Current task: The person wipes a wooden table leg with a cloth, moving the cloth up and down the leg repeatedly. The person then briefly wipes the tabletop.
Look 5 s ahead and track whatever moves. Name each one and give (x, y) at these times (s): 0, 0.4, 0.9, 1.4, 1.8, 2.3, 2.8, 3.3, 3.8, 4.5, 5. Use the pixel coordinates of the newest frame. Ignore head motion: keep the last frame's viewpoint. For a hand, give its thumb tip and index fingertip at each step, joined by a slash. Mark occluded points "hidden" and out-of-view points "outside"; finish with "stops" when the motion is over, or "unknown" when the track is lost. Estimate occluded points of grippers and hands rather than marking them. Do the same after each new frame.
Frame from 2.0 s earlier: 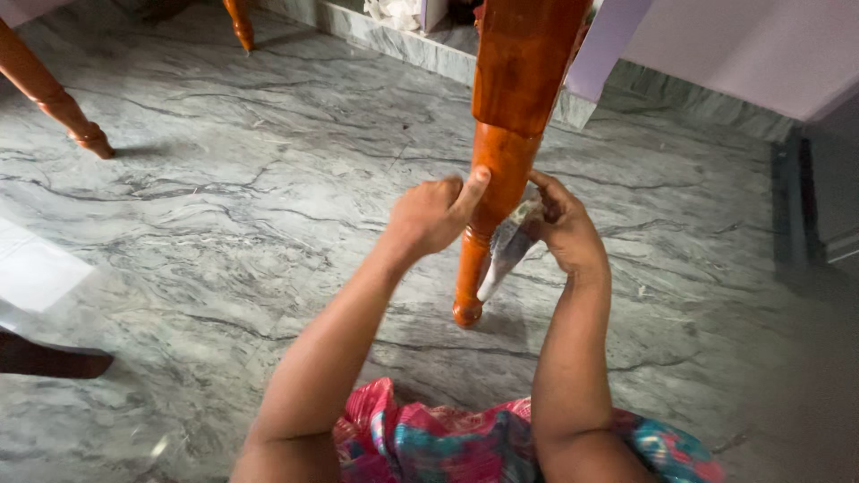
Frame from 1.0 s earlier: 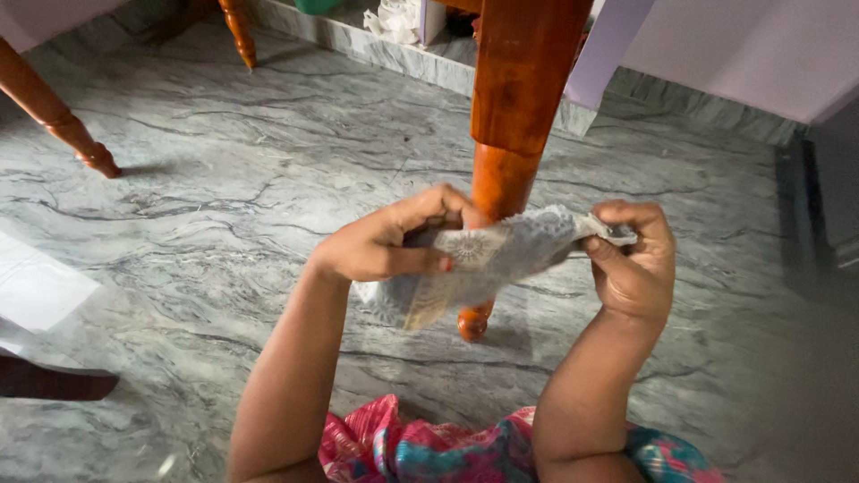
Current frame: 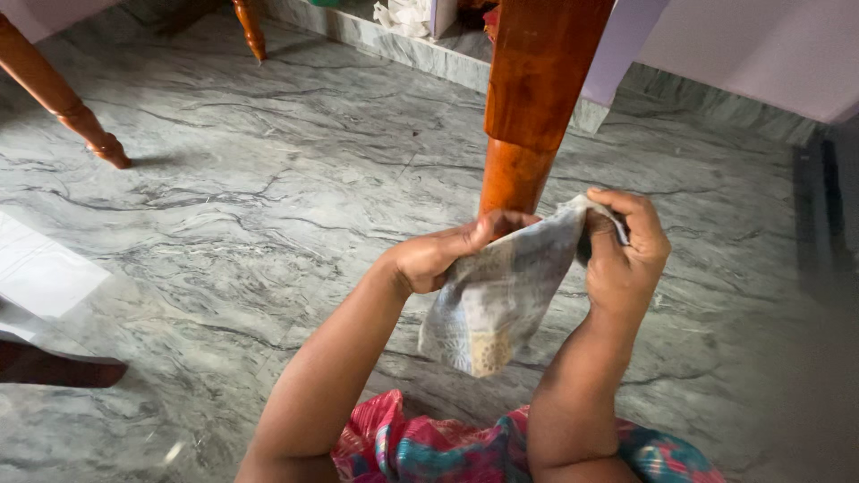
grey-white patterned cloth: (503, 288) (516, 248) (510, 214) (500, 242) (484, 290) (477, 307) (484, 287) (498, 226) (502, 229) (524, 188) (578, 95)
left hand: (487, 223)/(526, 228) (481, 236)/(484, 232) (494, 201)/(474, 157) (467, 246)/(488, 231) (465, 291)/(465, 273) (481, 308)/(476, 285) (475, 280)/(469, 249) (471, 228)/(473, 163) (484, 241)/(468, 204) (510, 197)/(487, 158) (553, 140)/(555, 124)
right hand: (593, 207)/(594, 195) (598, 203)/(609, 192) (536, 206)/(580, 178) (480, 267)/(526, 230) (469, 301)/(495, 277) (462, 300)/(474, 286) (461, 280)/(476, 258) (469, 228)/(514, 183) (495, 244)/(509, 190) (527, 209)/(533, 182) (639, 136)/(604, 111)

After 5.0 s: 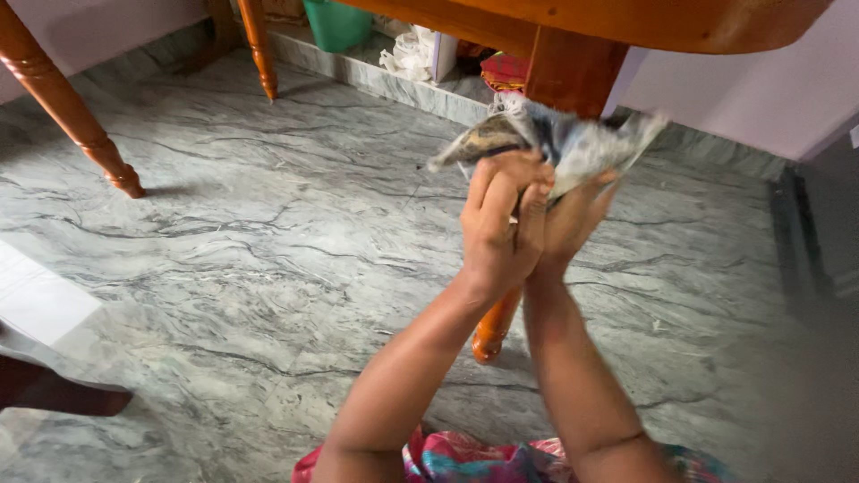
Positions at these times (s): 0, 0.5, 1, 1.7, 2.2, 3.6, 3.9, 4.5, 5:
grey-white patterned cloth: (557, 144) (564, 98) (552, 198) (515, 251) (509, 253) (475, 316) (476, 329) (494, 279) (492, 283)
left hand: (539, 179)/(540, 166) (517, 187)/(517, 148) (510, 209)/(520, 197) (493, 262)/(494, 240) (494, 259)/(493, 234) (479, 328)/(464, 297) (479, 346)/(481, 318) (503, 280)/(497, 240) (509, 287)/(486, 241)
right hand: (610, 176)/(580, 156) (516, 131)/(650, 92) (527, 208)/(557, 185) (481, 269)/(520, 251) (488, 263)/(499, 246) (479, 328)/(494, 313) (454, 339)/(467, 317) (467, 283)/(498, 242) (464, 275)/(488, 252)

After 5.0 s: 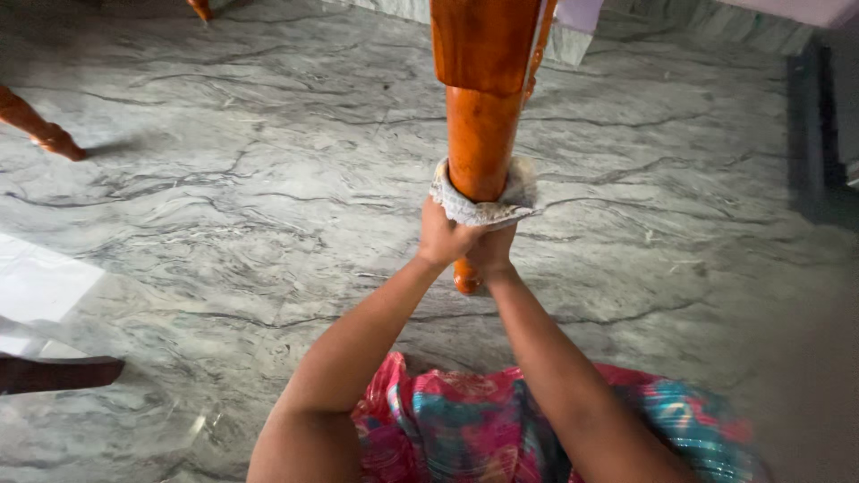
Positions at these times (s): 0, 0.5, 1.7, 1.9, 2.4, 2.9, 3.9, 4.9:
grey-white patterned cloth: (481, 211) (482, 244) (476, 261) (471, 257) (489, 213) outside (502, 185) (503, 271)
left hand: (499, 214)/(471, 162) (486, 248)/(477, 218) (478, 281)/(477, 254) (477, 259)/(472, 230) (470, 206)/(463, 162) (455, 57)/(427, 21) (509, 119)/(479, 78) (518, 107)/(486, 67)
right hand: (449, 204)/(475, 175) (454, 247)/(459, 232) (453, 286)/(454, 252) (465, 276)/(459, 233) (508, 177)/(526, 133) outside (520, 150)/(544, 79) (506, 198)/(489, 198)

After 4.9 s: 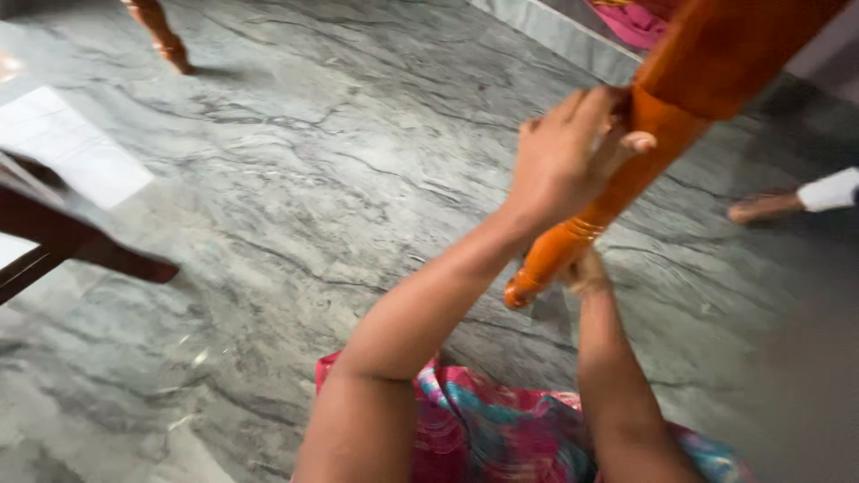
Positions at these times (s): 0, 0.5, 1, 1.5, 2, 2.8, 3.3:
grey-white patterned cloth: (550, 298) (585, 279) (566, 253) (554, 221) (618, 159) (628, 154) (660, 137)
left hand: (649, 145)/(623, 99) (612, 128)/(599, 85) (628, 179)/(602, 89) (542, 229)/(574, 140) (580, 133)/(596, 102) (595, 164)/(592, 139) (625, 150)/(614, 106)
right hand: (573, 227)/(554, 223) (555, 224)/(560, 219) (568, 173)/(600, 159) (565, 184)/(642, 166) (626, 152)/(738, 126) (610, 174)/(650, 149) (646, 139)/(625, 127)

